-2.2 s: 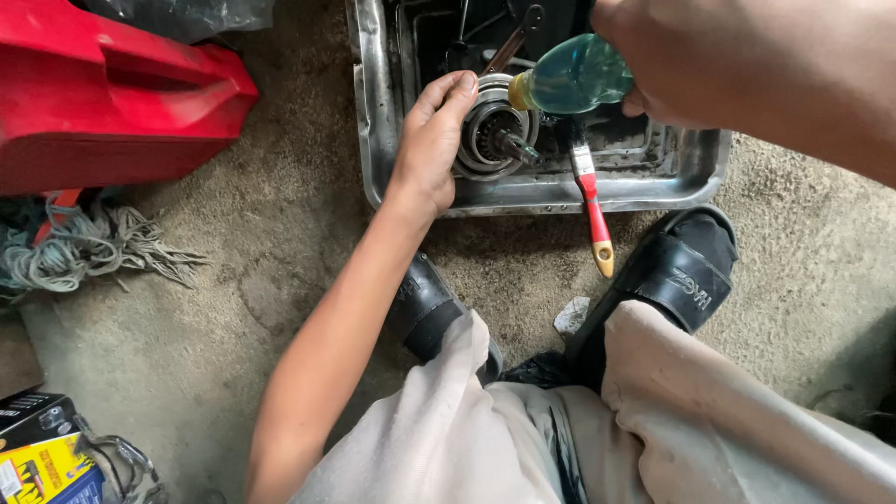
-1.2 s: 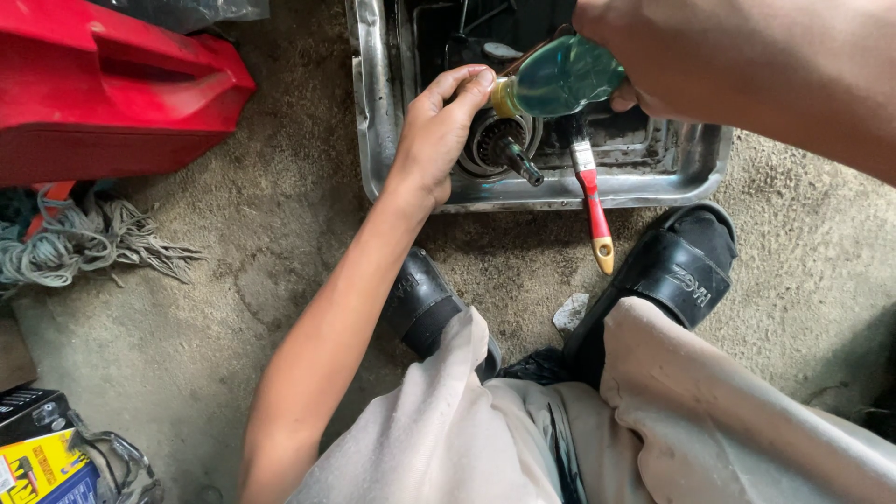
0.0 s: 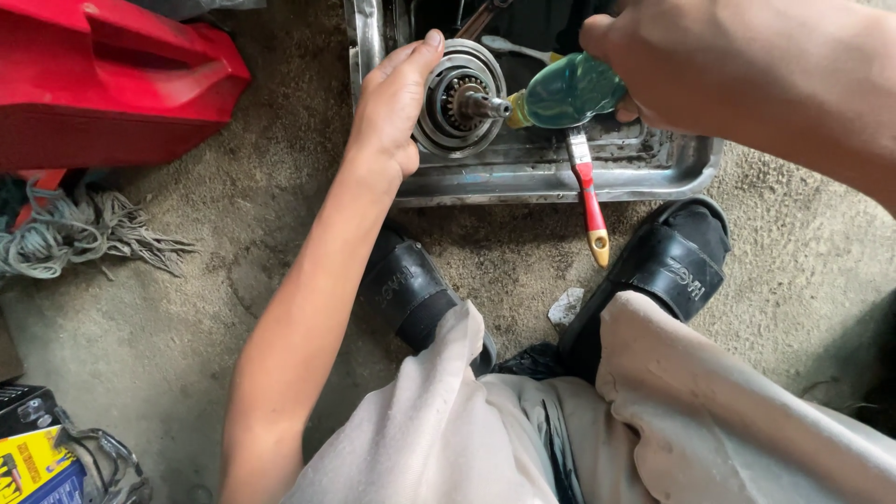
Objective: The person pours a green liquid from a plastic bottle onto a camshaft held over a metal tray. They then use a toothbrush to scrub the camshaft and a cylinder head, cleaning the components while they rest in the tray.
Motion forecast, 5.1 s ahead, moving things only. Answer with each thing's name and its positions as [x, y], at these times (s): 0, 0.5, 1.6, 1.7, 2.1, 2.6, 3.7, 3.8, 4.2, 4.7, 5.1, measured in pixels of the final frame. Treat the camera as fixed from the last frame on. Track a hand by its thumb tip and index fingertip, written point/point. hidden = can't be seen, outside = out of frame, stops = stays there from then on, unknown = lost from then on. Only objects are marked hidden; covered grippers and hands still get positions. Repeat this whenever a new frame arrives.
plastic bottle of green liquid with yellow cap: [585, 87] [588, 84] [638, 52] [643, 52] [614, 78] [657, 47] [617, 81] [613, 87] [608, 100] [629, 117] [617, 92]
metal crankshaft with bearing, gear and connecting rod: [459, 99] [441, 88] [457, 50] [459, 52] [454, 58] [457, 71] [461, 100] [462, 104] [458, 107] [482, 138] [493, 144]
left hand: [436, 37]/[446, 44] [420, 23]/[422, 33] [473, 63]/outside [475, 70]/[441, 3] [471, 75]/[445, 2] [469, 86]/[453, 16] [455, 77]/[448, 49] [458, 82]/[452, 52] [473, 103]/[460, 53] [490, 158]/[492, 82] [509, 169]/[493, 68]
right hand: [608, 56]/[628, 36] [634, 106]/[631, 48] [645, 114]/[671, 52] [643, 114]/[668, 45] [633, 140]/[657, 60] [661, 109]/[688, 54] [648, 129]/[680, 70] [648, 133]/[675, 73] [641, 146]/[672, 84] [671, 166]/[683, 85] [658, 133]/[666, 62]

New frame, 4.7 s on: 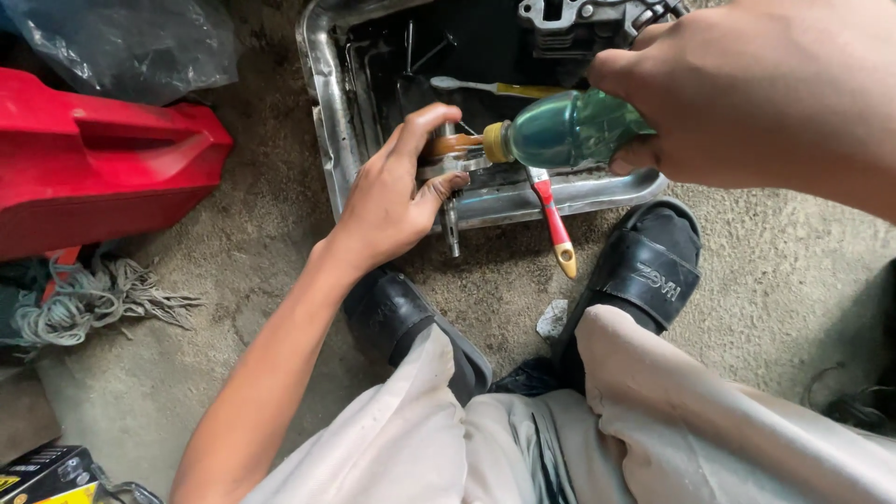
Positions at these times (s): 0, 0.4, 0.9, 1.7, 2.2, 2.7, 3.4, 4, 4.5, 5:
plastic bottle of green liquid with yellow cap: [585, 127] [571, 105] [570, 135] [555, 163] [550, 169] [567, 155] [547, 166] [563, 139] [560, 134] [547, 144]
metal crankshaft with bearing, gear and connecting rod: [451, 162] [462, 167] [452, 160] [419, 137] [403, 126] [402, 127] [404, 131] [409, 142] [421, 153] [430, 156]
left hand: [462, 180]/[452, 110] [482, 188]/[451, 97] [468, 172]/[456, 109] [366, 119]/[377, 113] [349, 112]/[359, 103] [344, 108]/[357, 104] [354, 109]/[357, 99] [357, 119]/[366, 103] [396, 131]/[394, 111] [409, 135]/[406, 115]
right hand: [632, 170]/[633, 92] [616, 140]/[614, 72] [623, 165]/[603, 88] [590, 200]/[610, 141] [578, 207]/[593, 149] [599, 197]/[619, 138] [577, 209]/[596, 151] [593, 181]/[621, 122] [592, 170]/[616, 109] [580, 174]/[590, 112]

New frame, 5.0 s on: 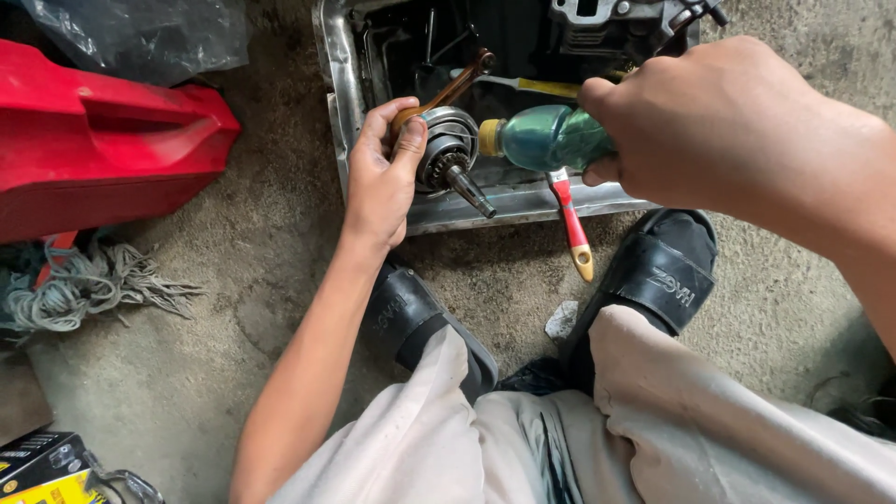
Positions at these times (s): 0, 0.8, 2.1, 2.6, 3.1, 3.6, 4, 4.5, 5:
plastic bottle of green liquid with yellow cap: [567, 139] [578, 168] [589, 166] [581, 173] [568, 175] [572, 178] [577, 191] [585, 195] [571, 203]
metal crankshaft with bearing, gear and connecting rod: [442, 147] [424, 141] [410, 139] [419, 147] [436, 140] [436, 150] [441, 166] [444, 186] [460, 171]
left hand: [422, 124]/[419, 103] [410, 117]/[398, 97] [386, 108]/[375, 96] [398, 112]/[386, 104] [378, 122]/[393, 115] [370, 140]/[399, 125] [385, 152]/[416, 142] [394, 153]/[427, 152] [404, 140]/[437, 128]
right hand: [600, 171]/[613, 107] [616, 196]/[637, 142] [639, 203]/[660, 138] [624, 201]/[646, 145] [620, 207]/[636, 152] [630, 213]/[647, 154] [632, 227]/[647, 168] [681, 212]/[658, 146] [665, 215]/[657, 175]

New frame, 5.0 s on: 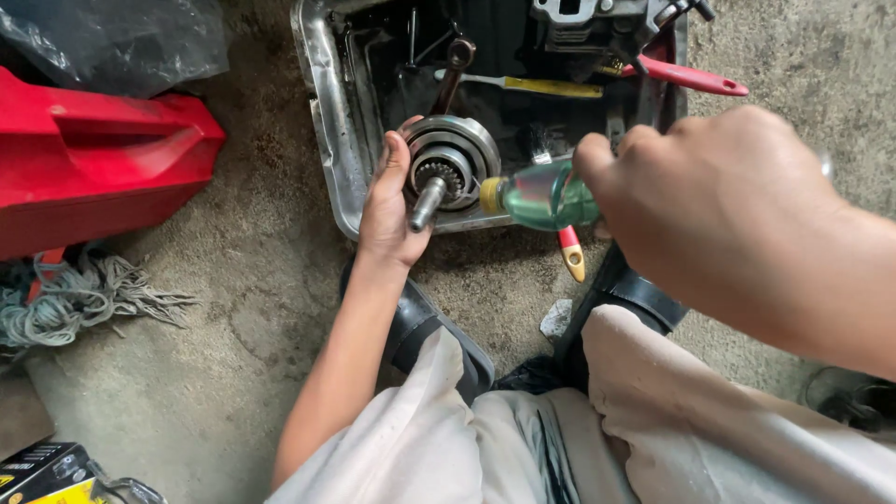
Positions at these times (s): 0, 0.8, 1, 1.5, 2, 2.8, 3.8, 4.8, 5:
plastic bottle of green liquid with yellow cap: [561, 195] [584, 163] [582, 153] [611, 162] [609, 180] [616, 158] [602, 174] [889, 93] outside
metal crankshaft with bearing, gear and connecting rod: [448, 164] [449, 153] [453, 155] [449, 179] [452, 199] [478, 221] [440, 188] [407, 166] [405, 169]
left hand: [388, 133]/[422, 119] [469, 165]/[446, 113] [474, 169]/[450, 117] [468, 219]/[482, 183] [445, 237]/[494, 221] [457, 268]/[503, 253] [439, 219]/[459, 174] [409, 156]/[381, 121] [407, 158]/[381, 128]
right hand: [657, 204]/[648, 162] [638, 195]/[674, 140] [640, 199]/[663, 131] [661, 209]/[693, 135] [672, 229]/[671, 140] [702, 173]/[688, 121] [708, 185]/[689, 126] [799, 130]/[884, 60] [875, 57]/outside

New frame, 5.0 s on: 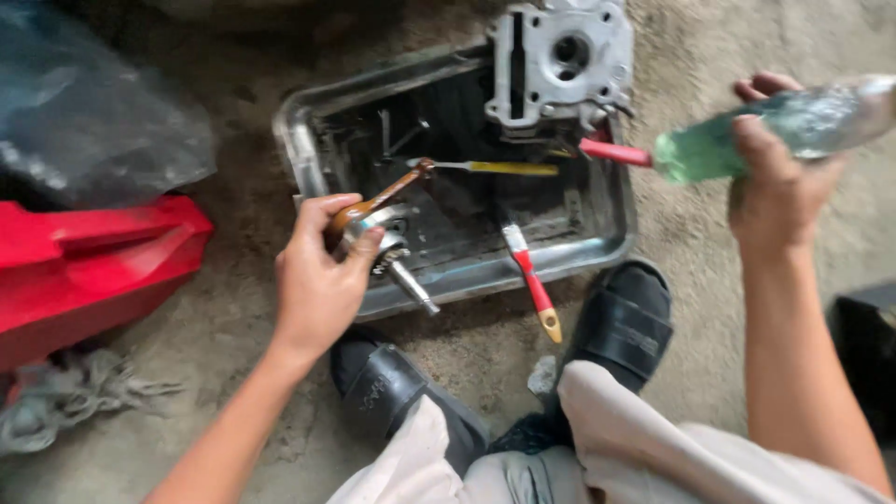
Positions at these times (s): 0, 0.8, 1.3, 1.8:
plastic bottle of green liquid with yellow cap: [777, 133] [700, 72] [705, 61] [705, 61]
metal crankshaft with bearing, gear and connecting rod: [377, 237] [375, 229] [362, 221] [356, 249]
left hand: [377, 228]/[353, 202] [362, 220]/[347, 201] [364, 219]/[342, 196] [341, 238]/[326, 213]
right hand: [752, 127]/[831, 66] [672, 85]/[739, 33] [768, 160]/[763, 154] [548, 276]/[541, 252]

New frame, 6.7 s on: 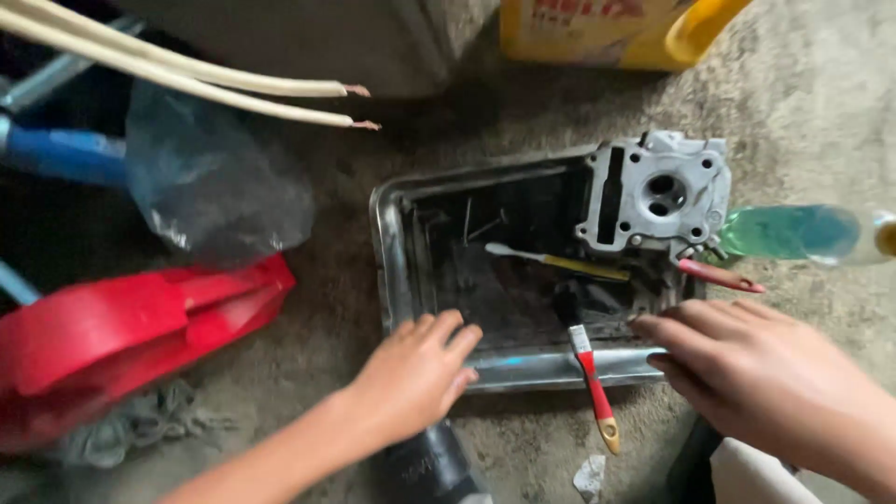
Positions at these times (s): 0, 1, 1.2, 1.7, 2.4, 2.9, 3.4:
grey metal cylinder head: [658, 197] [658, 197] [658, 197] [658, 197] [613, 217] [584, 246] [563, 269]
left hand: [464, 368]/[470, 321] [482, 312]/[490, 290] [470, 309]/[477, 289] [485, 272]/[501, 231] [584, 193]/[565, 137] [551, 226]/[515, 180] [530, 260]/[500, 183]
right hand: [685, 351]/[671, 291] [566, 363]/[555, 334] [562, 385]/[539, 357] [566, 398]/[545, 365] [641, 239]/[631, 229] [602, 240]/[625, 237] [580, 275]/[613, 251]

